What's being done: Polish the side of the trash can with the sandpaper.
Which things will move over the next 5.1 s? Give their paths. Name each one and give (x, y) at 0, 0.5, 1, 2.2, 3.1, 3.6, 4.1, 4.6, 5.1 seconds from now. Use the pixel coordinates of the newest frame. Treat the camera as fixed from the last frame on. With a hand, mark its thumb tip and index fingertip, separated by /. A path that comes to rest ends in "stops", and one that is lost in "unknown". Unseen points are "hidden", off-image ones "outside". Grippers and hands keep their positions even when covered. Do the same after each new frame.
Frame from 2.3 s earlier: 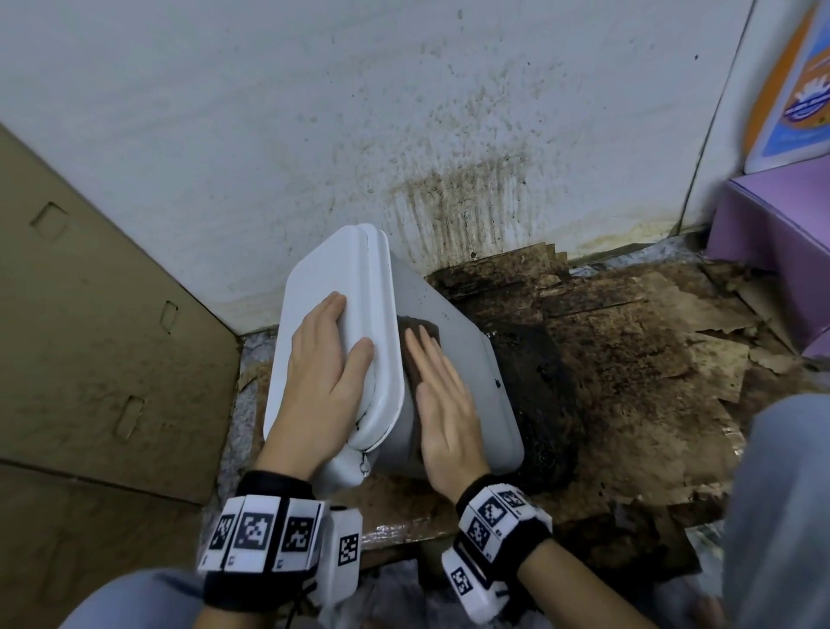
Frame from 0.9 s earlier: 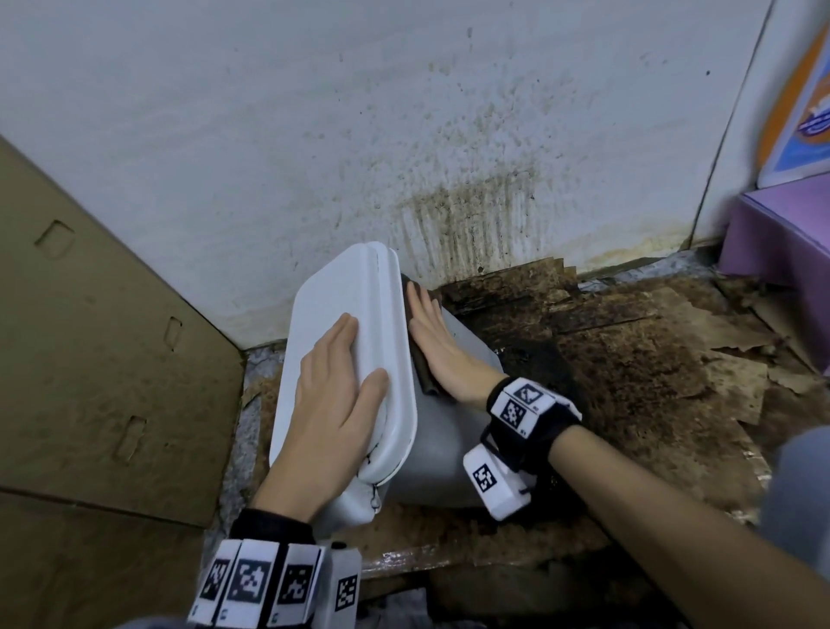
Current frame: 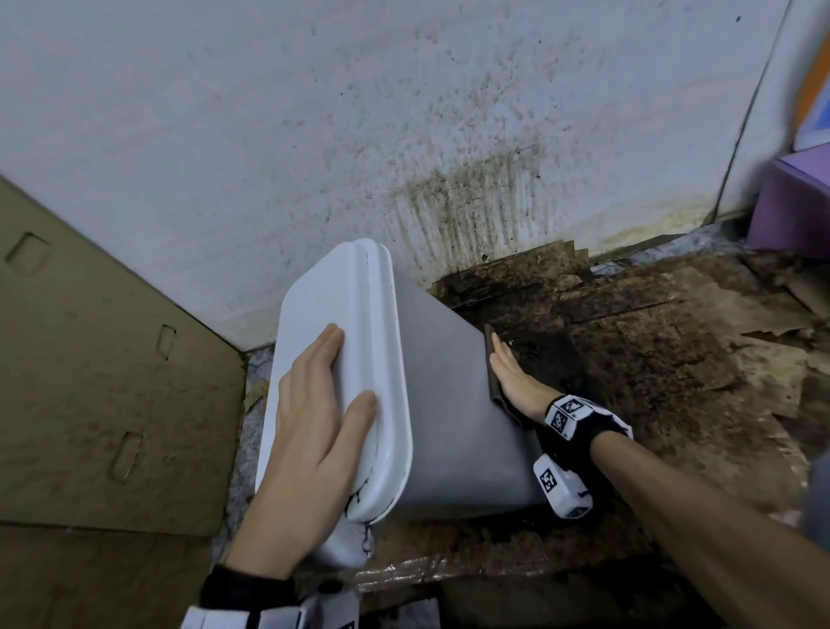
grey pedal trash can with white lid: (396, 396) (396, 400) (388, 408) (381, 413) (377, 414) (384, 409) (390, 413) (387, 414) (379, 412)
dark brown folded sandpaper: (495, 370) (442, 364) (495, 409) (490, 416) (416, 344) (471, 366) (482, 368) (433, 341) (466, 350)
left hand: (364, 393)/(343, 325) (370, 394)/(345, 326) (352, 399)/(331, 335) stops
right hand: (490, 353)/(494, 335) (445, 384)/(440, 339) (493, 423)/(488, 389) (507, 446)/(491, 402) (410, 327)/(405, 294) (470, 357)/(469, 327) (487, 359)/(489, 343) (420, 330)/(425, 299) (464, 347)/(466, 326)

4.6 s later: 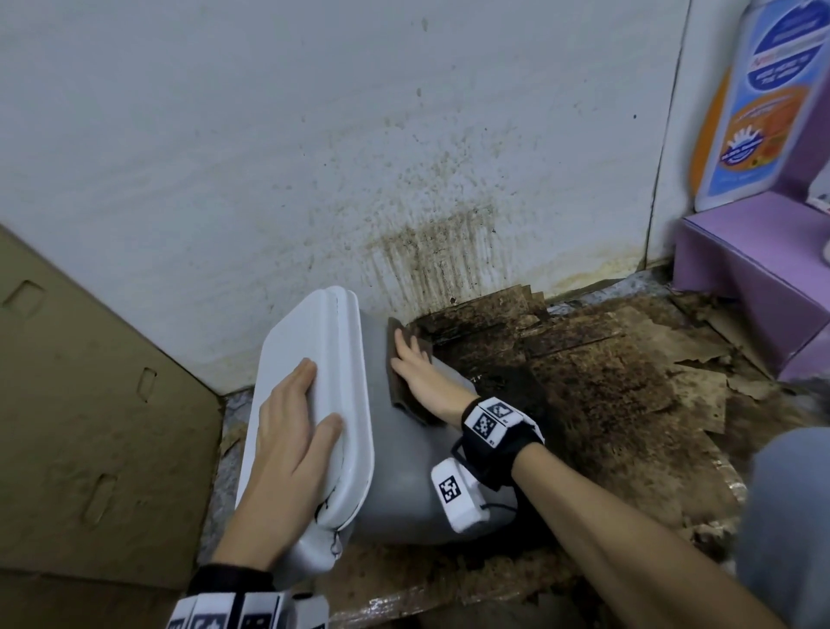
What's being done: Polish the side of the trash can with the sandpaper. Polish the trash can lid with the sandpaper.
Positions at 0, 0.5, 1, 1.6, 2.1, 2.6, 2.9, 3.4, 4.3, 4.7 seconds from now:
grey pedal trash can with white lid: (363, 425) (356, 423) (354, 422) (359, 425) (367, 422) (364, 423) (369, 429) (381, 420) (431, 420) (427, 416)
dark brown folded sandpaper: (405, 371) (435, 380) (438, 390) (434, 402) (404, 416) (406, 352) (399, 314) (441, 396) (468, 339) (407, 380)
left hand: (330, 418)/(315, 359) (332, 414)/(314, 357) (330, 415)/(314, 358) (358, 407)/(337, 351) (372, 386)/(361, 339) (374, 382)/(361, 333) (376, 379)/(365, 332) (408, 371)/(398, 328) (455, 502)/(351, 385) (453, 501)/(358, 380)
right hand: (393, 360)/(398, 334) (433, 376)/(435, 359) (435, 397)/(436, 374) (436, 415)/(431, 376) (424, 410)/(406, 373) (389, 331)/(387, 292) (386, 290)/(380, 259) (441, 384)/(427, 338) (474, 347)/(461, 291) (404, 423)/(386, 368)

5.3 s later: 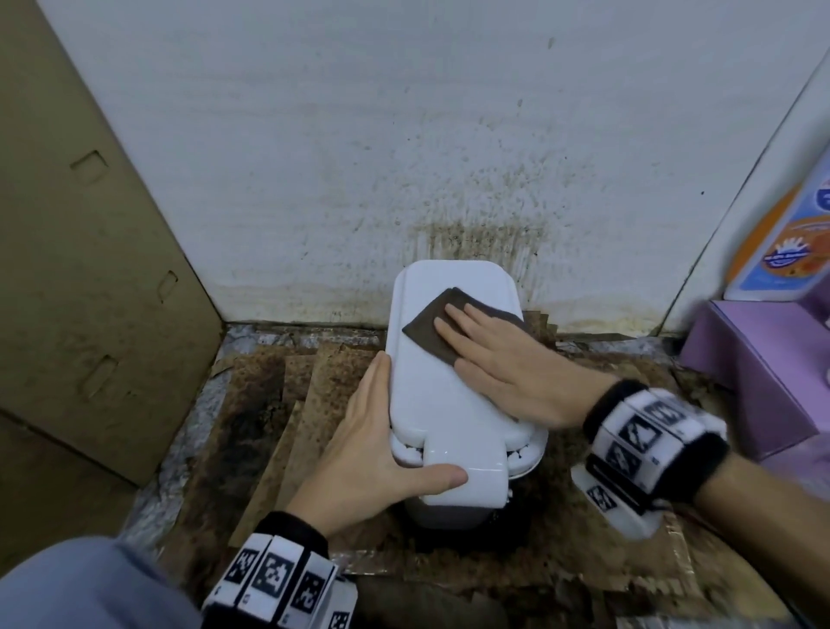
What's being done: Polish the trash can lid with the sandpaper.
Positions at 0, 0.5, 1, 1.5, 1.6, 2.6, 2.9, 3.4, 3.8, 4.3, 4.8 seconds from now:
grey pedal trash can with white lid: (460, 389) (461, 389) (459, 396) (459, 396) (458, 396) (471, 398) (462, 397) (454, 398) (452, 397) (466, 407) (457, 401)
dark brown folded sandpaper: (456, 329) (463, 342) (502, 330) (531, 366) (532, 367) (513, 443) (532, 384) (552, 321) (552, 317) (590, 354) (571, 397)
left hand: (461, 475)/(387, 347) (461, 472)/(394, 346) (464, 478)/(384, 348) (427, 400)/(387, 345) (408, 378)/(392, 351) (416, 375)/(427, 346) (417, 373)/(423, 353) (403, 407)/(380, 424) (422, 416)/(390, 421) (395, 392)/(383, 382) (350, 336)/(351, 334)
right hand: (458, 363)/(439, 317) (473, 371)/(453, 326) (502, 333)/(516, 301) (540, 357)/(541, 339) (535, 358)/(537, 342) (522, 416)/(547, 390) (532, 364)/(562, 345) (548, 288)/(546, 283) (525, 289)/(530, 267) (572, 315)/(592, 298) (584, 363)/(609, 359)

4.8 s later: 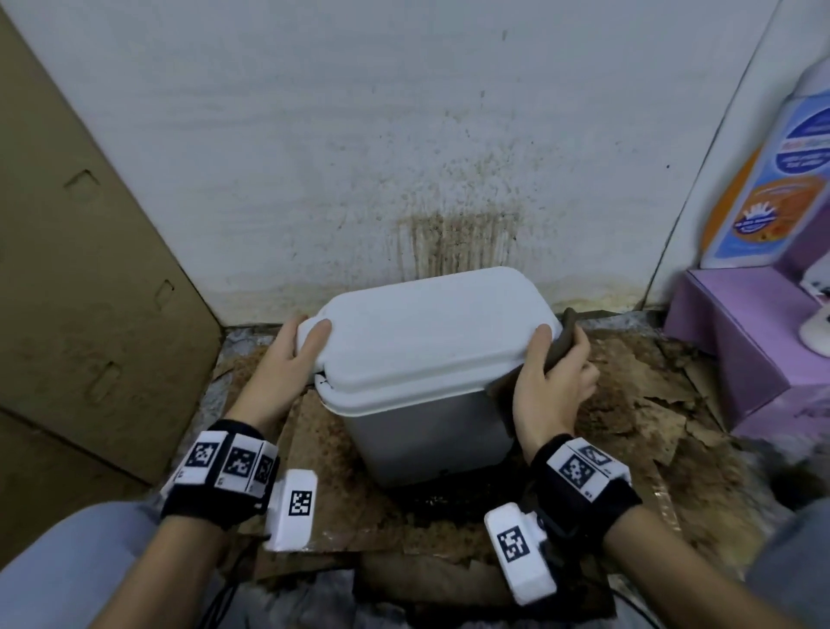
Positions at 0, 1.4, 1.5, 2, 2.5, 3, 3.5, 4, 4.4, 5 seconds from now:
grey pedal trash can with white lid: (432, 374) (405, 358) (396, 355) (379, 350) (366, 347) (357, 346) (356, 349) (349, 349) stops
dark brown folded sandpaper: (538, 363) (502, 346) (484, 343) (432, 319) (406, 323) (456, 377) (396, 332) (435, 363) (407, 343) (447, 377)
left hand: (328, 320)/(331, 320) (467, 287)/(459, 258) (465, 282)/(456, 249) (416, 288)/(413, 253) (385, 283)/(383, 249) (364, 276)/(371, 243) (359, 281)/(364, 247) (348, 277)/(355, 244) (344, 279)/(350, 244) (340, 277)/(350, 244)
right hand: (545, 329)/(573, 326) (521, 300)/(509, 284) (497, 295)/(484, 279) (460, 283)/(452, 266) (418, 310)/(424, 271) (467, 367)/(467, 347) (405, 294)/(406, 266) (452, 360)/(447, 331) (426, 342)/(423, 308) (464, 372)/(460, 348)

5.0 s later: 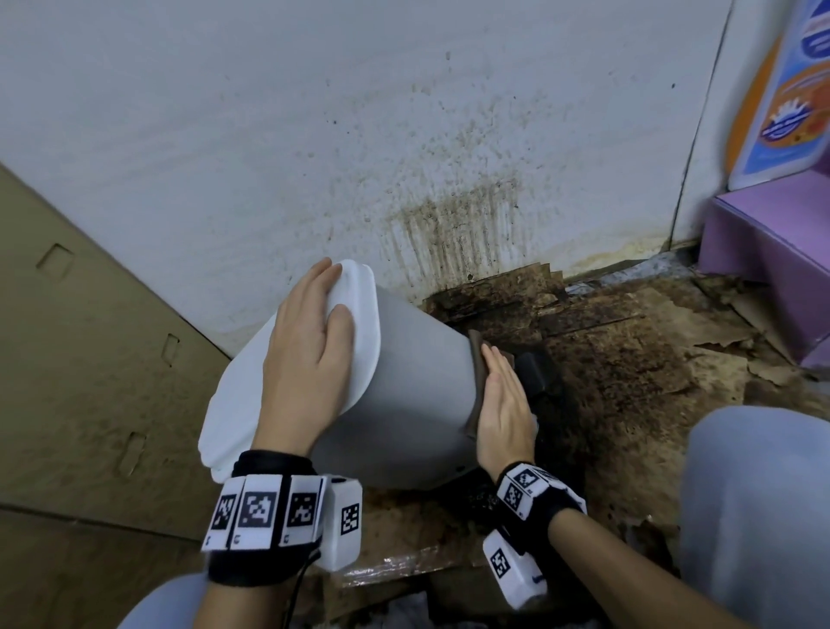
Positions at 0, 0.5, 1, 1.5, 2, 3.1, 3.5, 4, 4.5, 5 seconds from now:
grey pedal trash can with white lid: (361, 385) (362, 386) (355, 388) (360, 387) (359, 387) (358, 387) (376, 383) (450, 377) (464, 382) (465, 381)
dark brown folded sandpaper: (479, 380) (400, 344) (453, 362) (427, 352) (433, 353) (420, 314) (460, 294) (555, 290) (535, 308) (428, 343)
left hand: (336, 306)/(339, 265) (349, 310)/(347, 267) (322, 314)/(324, 271) (332, 312)/(343, 273) (332, 311)/(345, 274) (375, 294)/(359, 242) (322, 301)/(337, 264) (394, 396)/(319, 323) (408, 404)/(338, 319) (395, 429)/(325, 325)
right hand: (497, 372)/(486, 343) (411, 332)/(407, 290) (463, 346)/(455, 321) (437, 344)/(432, 303) (442, 338)/(433, 308) (423, 281)/(401, 247) (466, 272)/(448, 236) (566, 281)/(540, 248) (516, 303)/(503, 269) (384, 379)/(388, 324)

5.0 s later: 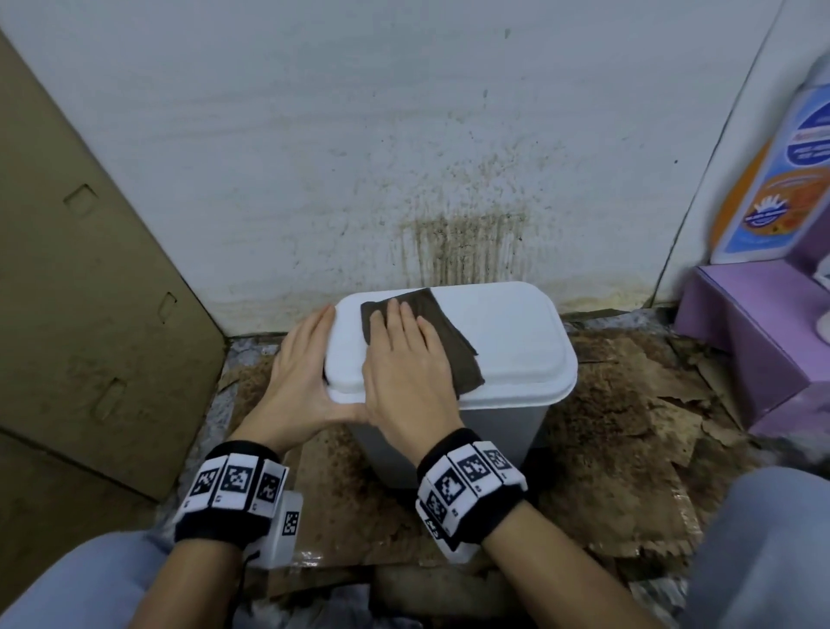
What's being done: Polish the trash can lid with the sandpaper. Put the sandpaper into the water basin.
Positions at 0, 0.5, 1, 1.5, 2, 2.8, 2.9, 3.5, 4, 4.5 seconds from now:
dark brown folded sandpaper: (421, 340) (528, 322) (559, 328) (571, 344) (535, 392) (552, 339) (551, 340) (528, 418) (520, 377) (442, 353)
left hand: (380, 406)/(331, 306) (383, 409)/(335, 304) (353, 338)/(301, 329) (365, 338)/(317, 339) (343, 302)/(308, 288) (445, 369)/(398, 346) (441, 369)/(392, 346) (411, 340)/(399, 316) (398, 341)/(387, 324) (368, 337)/(373, 322)
right hand: (376, 364)/(389, 317) (524, 317)/(514, 293) (562, 301)/(553, 283) (538, 320)/(570, 295) (504, 364)/(574, 349) (515, 320)/(519, 297) (512, 324)/(517, 297) (502, 378)/(549, 359) (524, 357)/(529, 327) (418, 390)/(382, 363)

